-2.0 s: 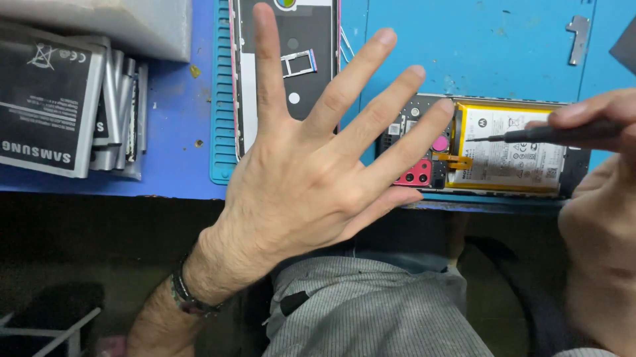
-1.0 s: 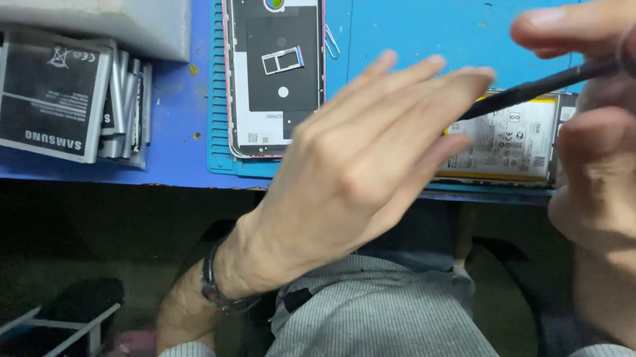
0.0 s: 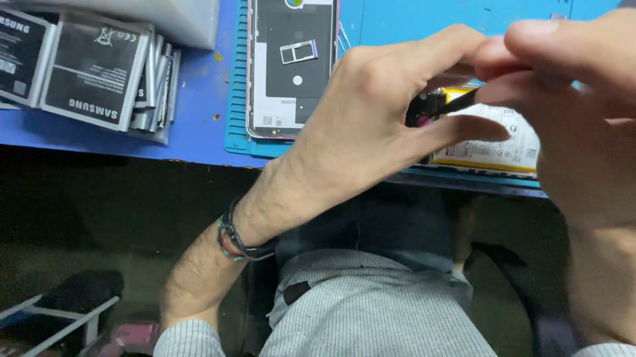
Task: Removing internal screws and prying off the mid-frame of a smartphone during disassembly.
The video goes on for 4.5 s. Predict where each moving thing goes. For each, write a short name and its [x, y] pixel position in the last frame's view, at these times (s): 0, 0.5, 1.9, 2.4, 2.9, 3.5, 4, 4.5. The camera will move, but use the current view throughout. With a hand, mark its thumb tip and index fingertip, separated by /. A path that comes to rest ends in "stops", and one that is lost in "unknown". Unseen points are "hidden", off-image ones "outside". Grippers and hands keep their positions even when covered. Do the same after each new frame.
dark precision screwdriver: [469, 99] [505, 73] [511, 75] [511, 78] [511, 89] [535, 72] [538, 64] [540, 61]
left hand: [507, 135]/[491, 72] [446, 94]/[462, 43] [443, 149]/[437, 72] [437, 146]/[440, 76] [435, 150]/[440, 77] [438, 147]/[439, 75] [436, 146]/[435, 82] [437, 147]/[435, 78]
right hand: [486, 79]/[525, 34] [545, 42]/outside [540, 91]/[543, 10] [550, 81]/[557, 2] [577, 76]/[579, 6] [519, 51]/[513, 36] [516, 51]/[520, 22] [526, 47]/[522, 18]

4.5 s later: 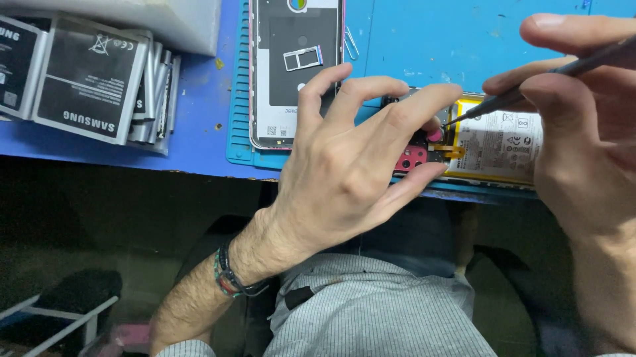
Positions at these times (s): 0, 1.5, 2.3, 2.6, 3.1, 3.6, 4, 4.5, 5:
dark precision screwdriver: [555, 75] [555, 66] [561, 65] [566, 66] [554, 91] [540, 87] [560, 81] [542, 145] [540, 144]
left hand: [443, 160]/[444, 93] [442, 160]/[444, 93] [442, 160]/[444, 93] [441, 158]/[444, 93] [440, 121]/[434, 122] [281, 61]/[278, 77] [256, 41]/[261, 40] [418, 154]/[425, 136] [419, 140]/[440, 125]
right hand: [540, 61]/[536, 29] [539, 50]/[526, 36] [555, 48]/[537, 33] [563, 55]/[558, 18] [580, 100]/[577, 21] [586, 65]/[532, 68] [606, 74]/[552, 63] [560, 156]/[553, 136] [524, 143]/[525, 104]

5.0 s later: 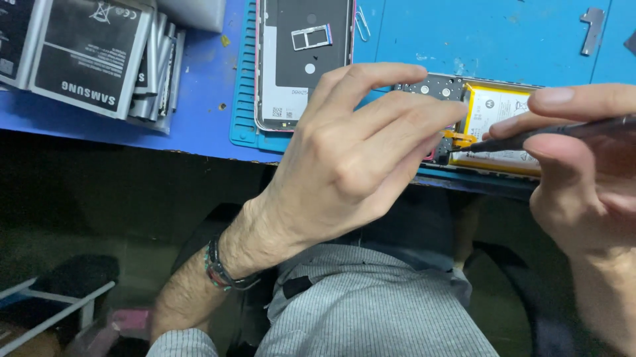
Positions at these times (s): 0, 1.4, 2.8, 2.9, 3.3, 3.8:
dark precision screwdriver: [556, 134] [532, 130] [528, 147] [535, 147] [538, 139] [542, 135]
left hand: [433, 125]/[457, 108] [475, 166]/[493, 89] [448, 152]/[417, 127] stops
right hand: [540, 131]/[543, 92] [604, 122]/[593, 73] [606, 145]/[604, 91] [596, 151]/[605, 95] [612, 156]/[587, 105] [593, 136]/[587, 79]

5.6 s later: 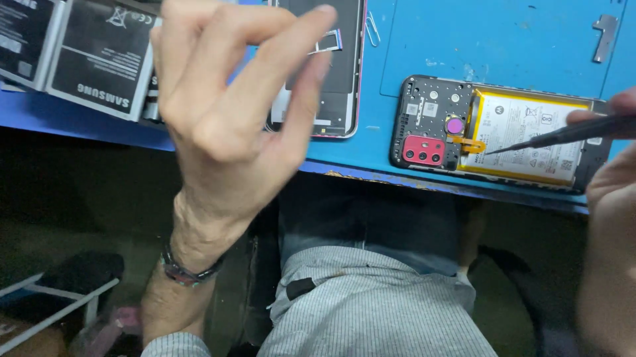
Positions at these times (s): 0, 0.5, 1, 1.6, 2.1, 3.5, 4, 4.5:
dark precision screwdriver: hidden [549, 148] [523, 175] [505, 183] [533, 171] [524, 162] [523, 153] [519, 163]
left hand: [329, 46]/[333, 28] [416, 129]/[429, 123] [441, 155]/[457, 137] [502, 195]/[525, 132] [473, 193]/[484, 107] [454, 175]/[431, 118] stops

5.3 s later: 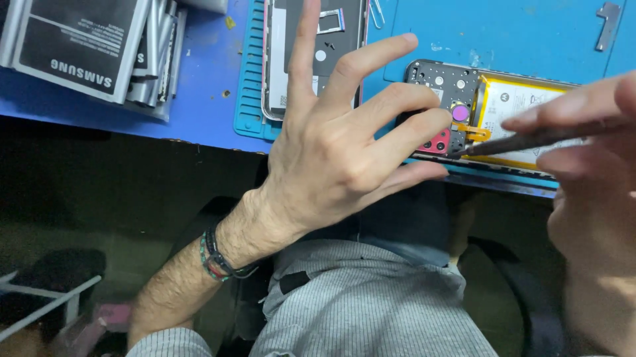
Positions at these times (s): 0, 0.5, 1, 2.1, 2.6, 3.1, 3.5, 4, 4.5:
dark precision screwdriver: [542, 137] [561, 130] [567, 115] [567, 116] [568, 117] outside outside outside outside
left hand: [456, 158]/[440, 113] [456, 161]/[441, 114] [457, 163]/[439, 114] [459, 162]/[442, 112] [459, 163]/[441, 115] [502, 174]/[501, 97] [476, 165]/[477, 103] [433, 114]/[461, 94] [456, 124]/[466, 109]
right hand: [575, 150]/[570, 115] [596, 129]/[544, 115] [568, 114]/[518, 126] [569, 113]/[518, 120] [570, 114]/[563, 61] [609, 111]/outside outside outside [597, 149]/outside

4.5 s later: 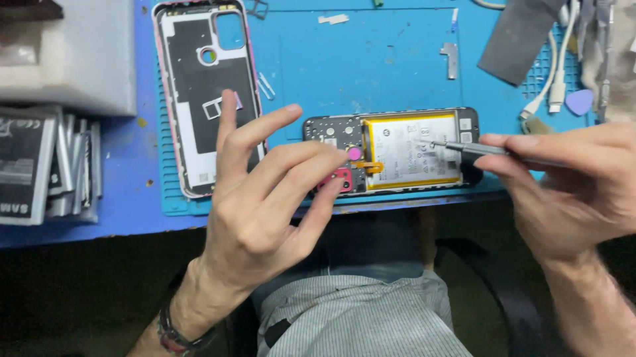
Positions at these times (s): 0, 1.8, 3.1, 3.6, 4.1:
dark precision screwdriver: [507, 155] [531, 150] stops
left hand: [339, 170]/[341, 157] [351, 176]/[354, 169] [348, 173]/[352, 164] unknown
right hand: [479, 153]/[529, 143] outside unknown

